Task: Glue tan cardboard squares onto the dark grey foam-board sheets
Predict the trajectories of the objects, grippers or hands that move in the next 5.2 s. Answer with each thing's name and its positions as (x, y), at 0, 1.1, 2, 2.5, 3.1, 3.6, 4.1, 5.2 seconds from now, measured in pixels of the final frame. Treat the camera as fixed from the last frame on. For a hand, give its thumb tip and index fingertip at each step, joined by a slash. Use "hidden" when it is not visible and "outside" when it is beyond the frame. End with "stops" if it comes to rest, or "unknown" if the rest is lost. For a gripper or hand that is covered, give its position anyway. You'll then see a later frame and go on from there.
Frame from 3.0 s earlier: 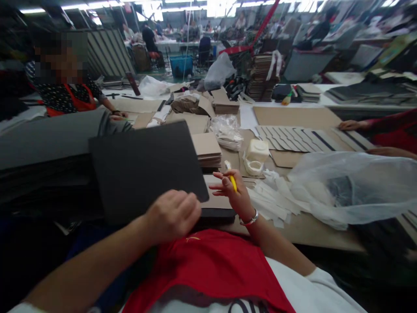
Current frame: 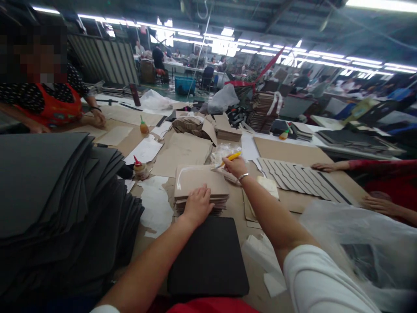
yellow-handled glue brush: (227, 160) (249, 217) (251, 253) (246, 251) (243, 254) (242, 248) (243, 245) (287, 249)
tan cardboard square: (201, 180) (200, 193) (208, 247) (205, 246) (206, 246) (206, 247) (205, 246) (207, 252)
left hand: (212, 203)/(210, 189) (198, 222)/(192, 209) (179, 250)/(176, 260) (180, 249)/(175, 260) (181, 248)/(175, 259) (178, 249)/(173, 258) (177, 249)/(174, 245) (196, 263)/(195, 252)
right hand: (222, 159)/(222, 162) (236, 218)/(239, 212) (239, 253)/(243, 250) (238, 252)/(240, 249) (237, 252)/(237, 248) (234, 252)/(235, 247) (234, 253)/(237, 246) (278, 245)/(271, 238)

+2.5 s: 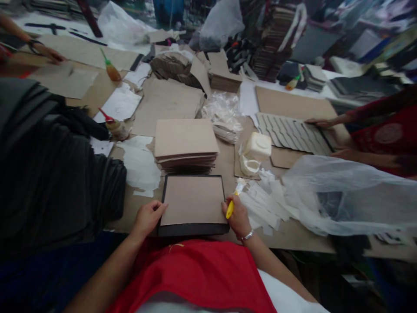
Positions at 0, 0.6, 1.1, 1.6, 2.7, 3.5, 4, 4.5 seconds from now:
yellow-handled glue brush: (233, 203) (230, 204) (229, 200) (231, 198) (273, 199) (255, 217) (237, 206) (225, 180)
translucent white strip: hidden hidden hidden hidden hidden (233, 210) (199, 207) (193, 183)
left hand: (168, 204)/(165, 212) (169, 203)/(165, 211) (166, 203)/(163, 211) (166, 204)/(163, 200) (185, 214)/(184, 205) (224, 225)/(231, 207) (187, 203)/(182, 202) (174, 182)/(170, 188)
right hand: (225, 203)/(228, 200) (224, 203)/(225, 200) (221, 204)/(223, 200) (221, 204)/(225, 199) (264, 197)/(258, 191) (244, 223)/(246, 216) (224, 209)/(228, 203) (215, 183)/(219, 178)

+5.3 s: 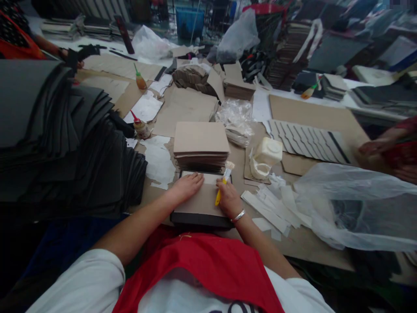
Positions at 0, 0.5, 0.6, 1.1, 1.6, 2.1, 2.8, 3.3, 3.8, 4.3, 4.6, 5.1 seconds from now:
yellow-handled glue brush: (222, 185) (238, 182) (228, 181) (209, 179) (235, 198) (265, 167) (210, 112) (251, 143) (249, 176) (247, 207) (239, 203) (238, 204)
dark grey foam-board sheet: (16, 100) (16, 100) (9, 103) (84, 160) (201, 195) (207, 200) (204, 199) stops
tan cardboard square: (201, 137) (201, 137) (201, 137) (201, 137) (201, 137) (201, 137) (201, 137) (202, 136) (208, 126) (207, 195) stops
translucent white strip: (207, 178) (200, 182) (200, 182) hidden hidden hidden hidden hidden hidden hidden hidden hidden
left hand: (194, 185)/(203, 181) outside outside (82, 243)/(106, 226) (198, 230)/(207, 214) (214, 207)/(214, 186) (215, 163)/(214, 148) (208, 153)/(206, 145) (200, 148)/(197, 144) (178, 194)/(177, 197) stops
right hand: (221, 189)/(215, 183) (223, 190)/(228, 177) (211, 190)/(216, 177) (191, 186)/(198, 176) (226, 200)/(229, 197) (256, 161)/(251, 155) (207, 109)/(205, 114) (244, 137)/(243, 143) unknown

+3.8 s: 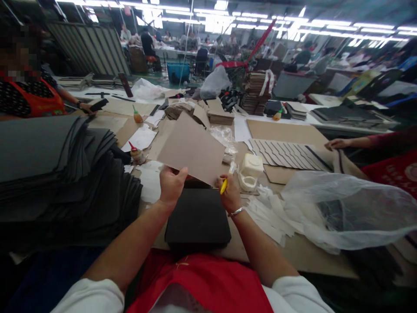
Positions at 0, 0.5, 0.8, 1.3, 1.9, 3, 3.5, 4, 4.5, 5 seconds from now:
yellow-handled glue brush: (234, 188) (237, 217) (230, 215) (230, 216) (229, 216) (217, 193) (231, 194) (259, 230) (256, 215) (236, 205)
tan cardboard square: (192, 150) (200, 210) stops
translucent white strip: hidden hidden hidden hidden hidden hidden hidden (247, 215) (244, 213) (218, 212)
left hand: (187, 166)/(185, 164) (173, 211)/(172, 215) (172, 211)/(171, 216) (172, 211)/(170, 217) (174, 212)/(171, 217) (177, 215)/(183, 212) (178, 217)/(184, 212) (184, 221)/(184, 214) (187, 217)/(187, 206) (224, 220)/(221, 223)

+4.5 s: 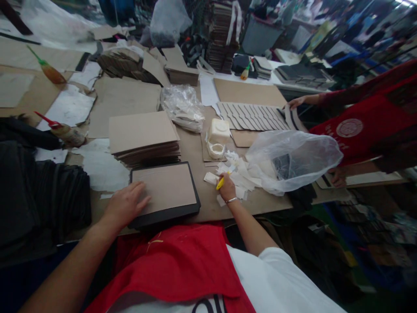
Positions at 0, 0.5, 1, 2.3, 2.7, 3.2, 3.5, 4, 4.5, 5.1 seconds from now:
yellow-handled glue brush: (223, 179) (199, 175) (192, 165) (182, 168) (195, 171) (179, 176) (186, 182) (196, 190) (235, 158) (224, 156)
dark grey foam-board sheet: hidden hidden outside outside outside outside outside (158, 195) (164, 193) (163, 193)
translucent white strip: (212, 179) (179, 186) (155, 171) (154, 171) (156, 171) (156, 171) (156, 171) hidden hidden hidden
left hand: (149, 197)/(148, 186) (187, 193)/(186, 196) (134, 175)/(132, 180) (171, 192)/(169, 173) (87, 229)/(77, 204) unknown
right hand: (220, 180)/(220, 176) (182, 188)/(191, 175) (183, 166)/(187, 164) (181, 174)/(177, 169) (191, 176)/(189, 168) (167, 183)/(171, 174) (171, 187)/(176, 181) (188, 193)/(190, 187) (232, 149)/(226, 152) (223, 160)/(220, 157)

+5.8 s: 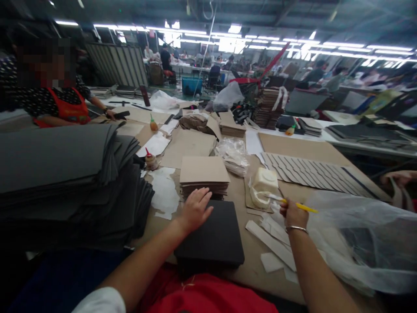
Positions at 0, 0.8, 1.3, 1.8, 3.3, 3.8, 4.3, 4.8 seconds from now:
yellow-handled glue brush: (250, 185) (207, 152) (239, 168) (262, 179) (243, 218) (243, 217) (240, 216) (239, 214)
tan cardboard square: (204, 170) (204, 170) (205, 170) (203, 163) (209, 224) stops
left hand: (211, 207)/(212, 193) (217, 195)/(215, 181) (212, 184)/(209, 176) (204, 168)/(204, 167) (185, 218)/(182, 224) stops

